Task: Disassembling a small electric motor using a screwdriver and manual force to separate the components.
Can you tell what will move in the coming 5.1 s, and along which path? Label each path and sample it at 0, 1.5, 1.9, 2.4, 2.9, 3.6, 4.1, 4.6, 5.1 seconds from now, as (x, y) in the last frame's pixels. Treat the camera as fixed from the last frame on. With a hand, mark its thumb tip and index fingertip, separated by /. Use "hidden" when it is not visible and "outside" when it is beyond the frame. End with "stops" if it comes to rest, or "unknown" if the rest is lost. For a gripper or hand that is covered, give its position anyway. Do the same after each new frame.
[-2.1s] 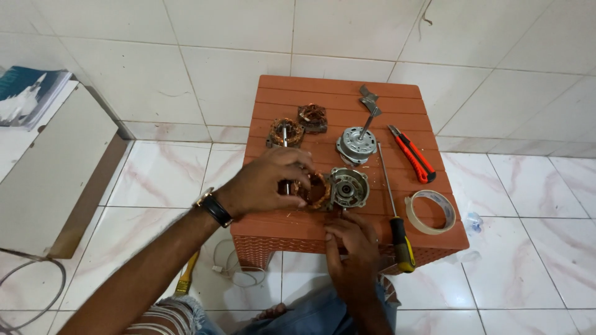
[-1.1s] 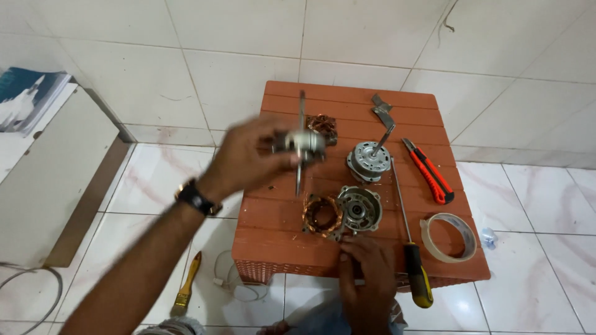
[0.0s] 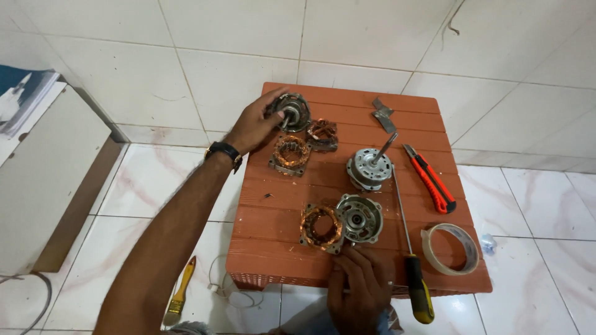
copper-wound stator: (321, 228) (313, 227) (299, 201) (300, 184) (308, 200) (304, 202) (307, 205) (311, 201) (309, 209)
grey sandpaper strip: (384, 115) (377, 111) (394, 94) (488, 220) (358, 239) (365, 255) (338, 206) (322, 189) (317, 197)
left hand: (280, 116)/(286, 86) (313, 257)/(324, 197) (301, 228)/(304, 183) (290, 196)/(303, 156) (306, 230)/(315, 182) (309, 235)/(313, 184) (314, 241)/(316, 182) (314, 235)/(315, 179) (312, 236)/(316, 184)
right hand: (339, 268)/(336, 257) (378, 119)/(396, 113) (399, 114)/(403, 109) (492, 236)/(501, 194) (376, 288)/(371, 247) (367, 259)/(362, 253) (344, 210)/(348, 203) (328, 192)/(331, 195) (321, 189)/(332, 195)

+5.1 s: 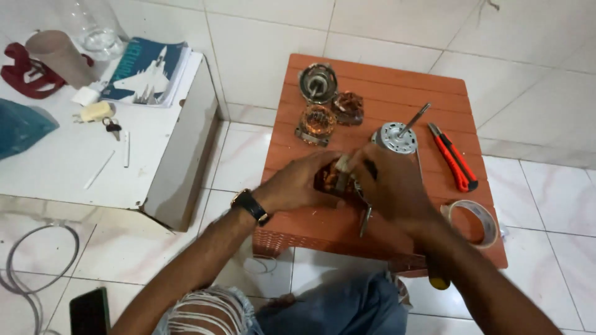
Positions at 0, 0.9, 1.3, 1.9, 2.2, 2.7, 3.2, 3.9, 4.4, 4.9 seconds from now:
copper-wound stator: (337, 176) (345, 164) (344, 169) (343, 160) (349, 155) (345, 165) (344, 160) (346, 160) (344, 158) (347, 153)
grey sandpaper strip: (346, 164) (365, 164) (356, 163) (353, 154) (361, 140) (354, 160) (355, 156) (360, 158) (362, 157) (363, 151)
left hand: (339, 200)/(345, 152) (344, 189)/(353, 140) (342, 188)/(353, 143) (339, 181)/(355, 136) (356, 188)/(355, 143) (349, 185)/(348, 150) (352, 185)/(354, 142) (356, 184)/(352, 137) stops
right hand: (350, 157)/(360, 163) (364, 158)/(364, 159) (359, 150)/(369, 158) (357, 150)/(364, 155) (362, 143)/(369, 151) (357, 151)/(367, 163) (358, 150)/(371, 161) (359, 151)/(370, 162) (360, 149)/(375, 159) (357, 146)/(372, 156)

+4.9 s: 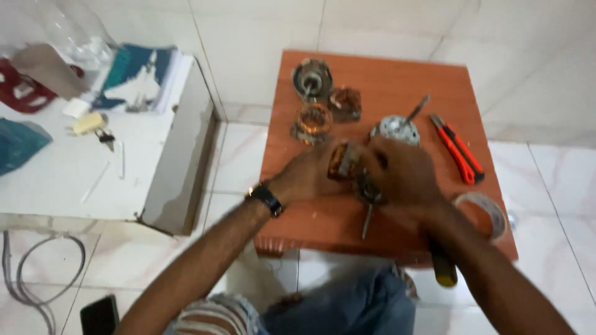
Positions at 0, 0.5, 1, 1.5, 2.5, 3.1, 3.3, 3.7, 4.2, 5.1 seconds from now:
grey sandpaper strip: (360, 158) (352, 156) (353, 160) (354, 156) (361, 134) (381, 142) (383, 145) (379, 137) (376, 146) (379, 146)
right hand: (354, 154)/(370, 163) (356, 151)/(370, 161) (350, 160)/(363, 169) (351, 161)/(360, 164) (354, 144)/(363, 152) (350, 159)/(355, 160) stops

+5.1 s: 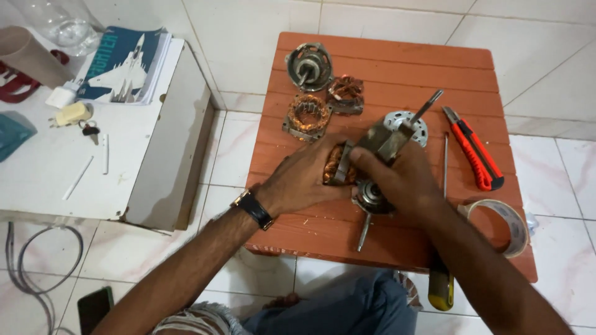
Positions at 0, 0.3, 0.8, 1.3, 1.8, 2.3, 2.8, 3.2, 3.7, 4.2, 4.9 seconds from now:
grey sandpaper strip: (383, 141) (380, 141) (371, 151) (384, 140) (380, 148) (380, 147) (387, 138) (379, 148) (382, 147) (377, 149) (385, 146)
right hand: (348, 152)/(357, 153) (341, 158)/(350, 161) (347, 152)/(355, 157) (348, 152)/(357, 155) (353, 156)/(359, 161) (348, 157)/(358, 156) (349, 163)/(358, 156) (346, 171)/(356, 161) (348, 162)/(357, 160) stops

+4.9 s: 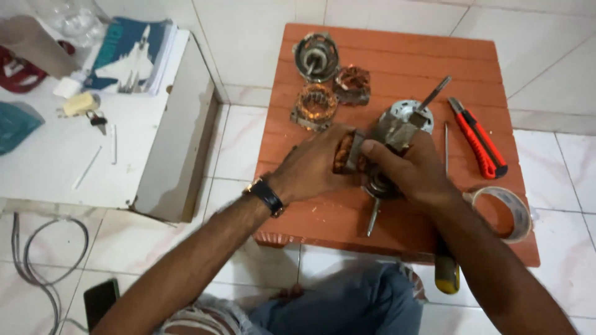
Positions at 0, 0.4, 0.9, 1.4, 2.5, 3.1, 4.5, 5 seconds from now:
right hand: (359, 147)/(365, 146) (366, 147)/(369, 151) (366, 149)/(371, 154) (364, 145)/(371, 147) (359, 139)/(370, 146) (368, 135)/(377, 137) (361, 138)/(367, 144) (363, 142)/(374, 148)

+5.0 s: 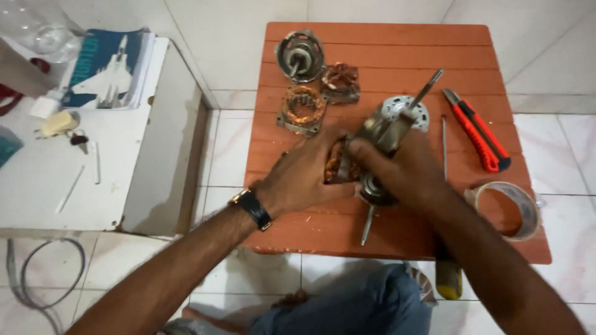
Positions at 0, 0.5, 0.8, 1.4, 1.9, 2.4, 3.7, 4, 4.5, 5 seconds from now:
grey sandpaper strip: (385, 131) (387, 118) (376, 134) (379, 126) (370, 135) (380, 131) (374, 137) (380, 126) (382, 120) (382, 125)
right hand: (350, 144)/(362, 150) (350, 142)/(360, 139) (351, 143)/(359, 150) (345, 143)/(357, 142) (337, 141)/(352, 141) (347, 144)/(357, 150) (343, 145)/(355, 143) (347, 142)/(356, 146) (345, 141)/(357, 141) (342, 129)/(356, 136)

